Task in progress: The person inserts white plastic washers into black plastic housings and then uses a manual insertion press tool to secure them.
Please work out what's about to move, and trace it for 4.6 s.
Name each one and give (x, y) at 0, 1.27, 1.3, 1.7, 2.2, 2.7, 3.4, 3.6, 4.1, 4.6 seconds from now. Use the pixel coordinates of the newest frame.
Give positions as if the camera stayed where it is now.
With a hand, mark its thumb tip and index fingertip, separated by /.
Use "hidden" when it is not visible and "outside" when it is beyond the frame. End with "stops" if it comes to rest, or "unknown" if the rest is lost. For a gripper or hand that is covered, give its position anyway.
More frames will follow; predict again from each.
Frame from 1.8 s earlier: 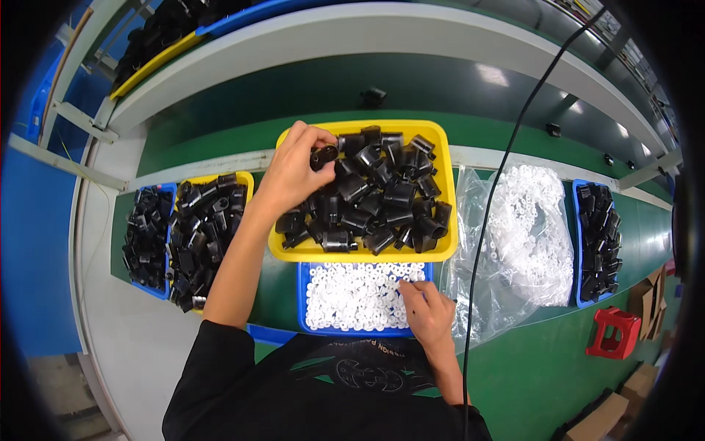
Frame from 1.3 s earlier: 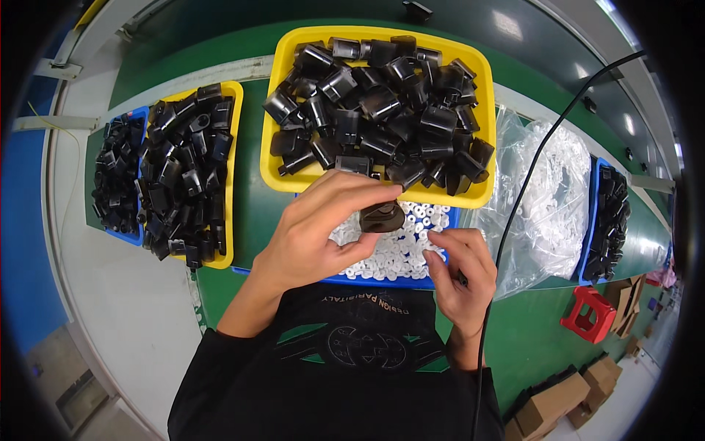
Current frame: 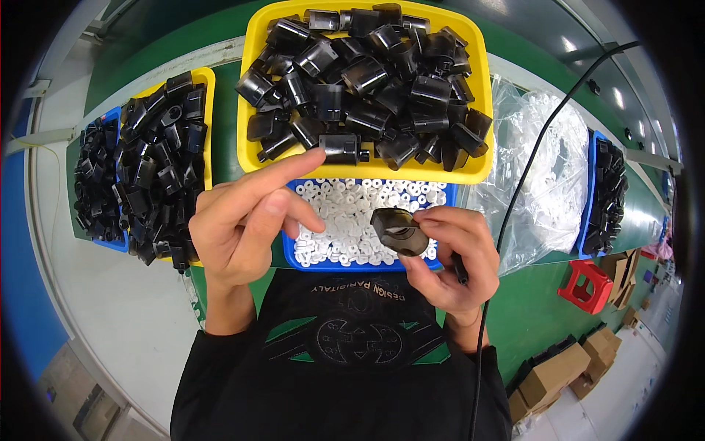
black plastic housing: (399, 232) (383, 252) (383, 252) (390, 254) (391, 261) (383, 249) (382, 260) (376, 252) (372, 273) (384, 279)
black rod-shaped press tool: (459, 268) (478, 287) (476, 276) (434, 278) (415, 276) (436, 271) (417, 282) (411, 285) (418, 322) (431, 338)
left hand: (295, 199)/(310, 166) (391, 266)/(400, 233) (387, 264)/(397, 232) (396, 269)/(397, 235) (404, 279)/(398, 239) (393, 267)/(395, 234) (405, 272)/(398, 238) (394, 266)/(391, 232) (397, 280)/(395, 252) (398, 279)/(395, 254)
right hand: (401, 253)/(423, 219) (439, 298)/(434, 256) (461, 311)/(447, 265) (553, 373)/(511, 366) (546, 344)/(479, 340) (600, 330)/(514, 349) (521, 350)/(464, 345) (550, 316)/(481, 335) (588, 367)/(497, 370) (573, 408)/(490, 388)

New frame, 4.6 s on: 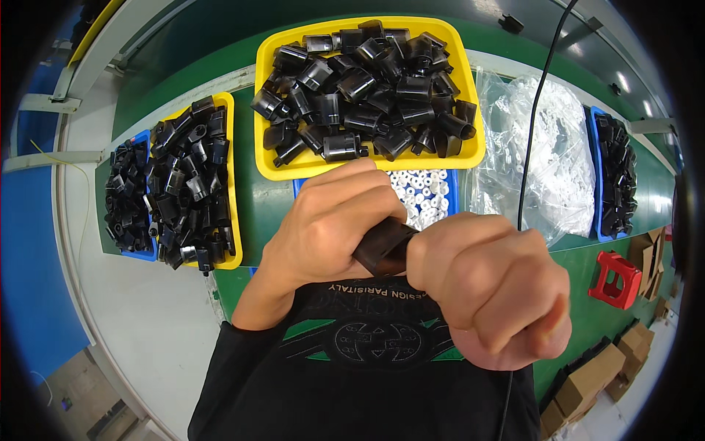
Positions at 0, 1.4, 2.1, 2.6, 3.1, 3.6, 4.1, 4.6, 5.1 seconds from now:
black plastic housing: (382, 247) (368, 225) (370, 185) (317, 140) (297, 127) (281, 69) (309, 56) (313, 31) outside
black rod-shaped press tool: (401, 252) hidden hidden (468, 230) (469, 230) (469, 231) (467, 232) (465, 231) (473, 225)
left hand: (398, 250)/(387, 219) (389, 222)/(382, 197) (389, 235)/(366, 185) (316, 147)/(336, 131) (319, 132)/(335, 111) (296, 81)/(312, 62) (307, 73)/(327, 52) (316, 41)/(326, 32) (353, 10)/(353, 5)
right hand: (586, 320)/(487, 327) (503, 279)/(447, 298) (426, 227)/(452, 240) (408, 218)/(401, 192) (406, 211)/(403, 191) (409, 215)/(402, 192) (405, 217)/(400, 196) (405, 216)/(401, 196) (416, 222)/(413, 205)

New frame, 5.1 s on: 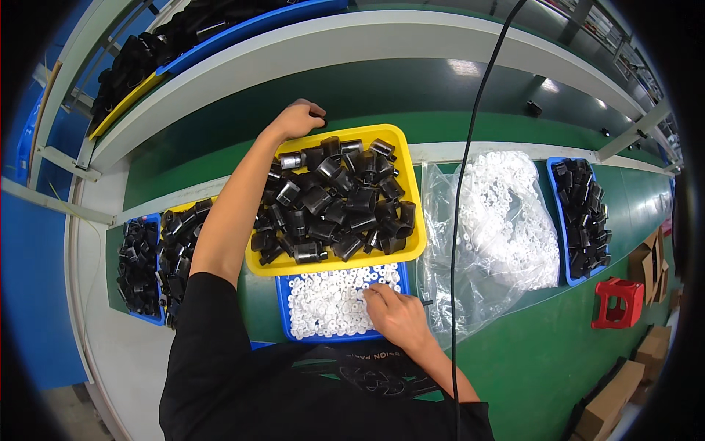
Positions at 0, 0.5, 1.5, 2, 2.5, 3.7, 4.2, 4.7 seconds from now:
black plastic housing: (315, 114) (472, 117) stops
black plastic housing: (331, 147) (330, 139) (337, 303) (334, 299) (350, 292) (334, 305) (340, 312) (348, 314)
black rod-shaped press tool: (426, 302) (430, 301) hidden hidden (395, 303) (378, 312) (363, 304) (337, 307)
white plastic washer: hidden (369, 289) (353, 312) hidden hidden hidden hidden hidden
left hand: (321, 120)/(322, 112) (340, 143)/(333, 133) (348, 315)/(342, 288) (345, 315)/(335, 282) (280, 281)/(293, 285) (351, 320)/(349, 290) (356, 311)/(346, 298) (363, 317)/(352, 300)
right hand: (376, 304)/(372, 291) (374, 294)/(374, 285) (347, 329)/(351, 300) (344, 321)/(349, 284) (358, 314)/(365, 281) (339, 323)/(340, 290) (466, 307)/(397, 333) (431, 302)/(390, 342)

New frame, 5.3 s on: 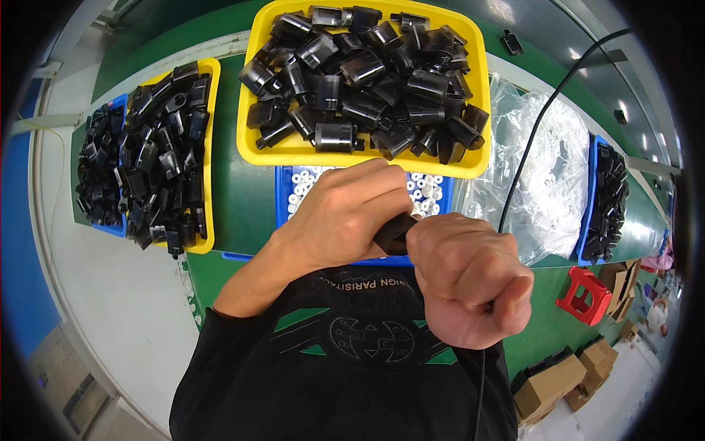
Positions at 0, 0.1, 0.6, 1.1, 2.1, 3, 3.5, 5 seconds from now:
black plastic housing: (394, 235) (391, 233) (391, 249) (375, 226) (355, 145) (300, 129) outside outside
black rod-shaped press tool: (410, 235) (409, 234) (401, 249) (445, 258) (446, 230) (453, 227) (451, 228) hidden
left hand: (400, 232)/(397, 209) (403, 234)/(397, 208) (405, 249)/(392, 213) (388, 210)/(383, 199) (321, 133)/(343, 127) (289, 125)/(327, 103) outside (358, 191)/(364, 127)
right hand: (542, 283)/(469, 302) (563, 287)/(477, 314) (603, 293)/(496, 328) (628, 340)/(535, 356) (386, 214)/(394, 214) (394, 204)/(403, 205) (394, 206)/(395, 192) (396, 221)/(406, 205)

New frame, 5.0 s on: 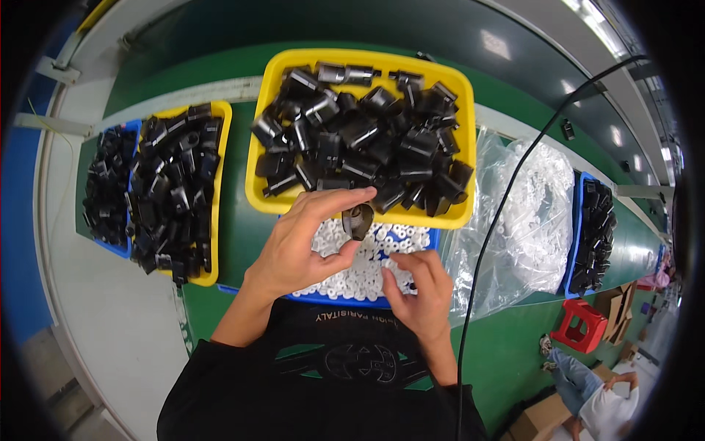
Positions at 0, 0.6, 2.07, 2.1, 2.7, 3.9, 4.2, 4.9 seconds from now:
black plastic housing: (358, 220) (339, 270) (365, 280) (367, 279) (377, 298) (382, 296) (376, 300) (372, 279)
black rod-shaped press tool: hidden hidden (422, 298) (427, 306) (389, 301) (390, 303) (390, 304) (426, 294)
left hand: (354, 244)/(362, 190) (344, 293)/(361, 213) (390, 300)/(390, 276) (394, 298)/(391, 275) (400, 312)/(398, 285) (402, 302)/(400, 276) (395, 309)/(392, 281) (380, 287)/(377, 263)
right hand: (386, 270)/(396, 256) (374, 288)/(367, 258) (499, 358)/(450, 348) (522, 366)/(467, 368) (492, 344)/(451, 348) (468, 365)/(438, 356) (503, 360)/(461, 363) (571, 346)/(510, 358)

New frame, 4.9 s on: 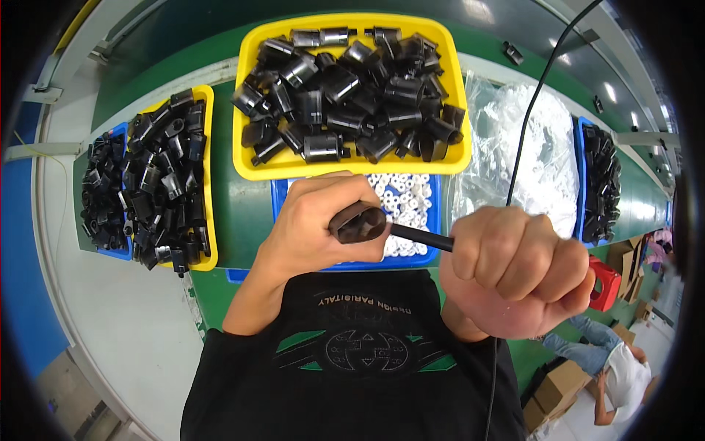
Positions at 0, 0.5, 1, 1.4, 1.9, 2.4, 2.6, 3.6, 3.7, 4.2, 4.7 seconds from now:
black plastic housing: (358, 223) (247, 50) outside (394, 7) (394, 7) (394, 7) hidden hidden hidden hidden hidden
black plastic housing: hidden hidden hidden hidden (335, 88) (352, 88) (358, 85) (445, 268) (447, 270) (453, 275) (458, 285)
black rod-shaped press tool: (424, 237) (436, 229) (421, 231) (428, 233) (449, 242) (441, 250) (439, 225) hidden hidden hidden hidden
white plastic washer: hidden hidden hidden hidden (409, 234) (396, 220) (409, 228) (504, 295) (504, 297) (506, 304) (506, 310)
left hand: (377, 244)/(370, 217) (253, 74)/(274, 58) (341, 9)/(329, 1) (371, 83)/(367, 58) (341, 99)/(350, 64) (361, 93)/(364, 67) (370, 90)/(364, 68) (467, 327)/(470, 249) (470, 324)/(474, 248) (483, 316)/(490, 261) (491, 322)/(503, 276)
right hand: (599, 279)/(532, 302) (371, 224)/(378, 221) (361, 233)/(356, 209) (369, 234)/(360, 211) (398, 250)/(410, 228) (398, 237)/(407, 221) (399, 234)/(407, 220) (495, 320)/(512, 282) (497, 321)/(514, 286) (497, 326)/(517, 292) (500, 334)/(519, 304)

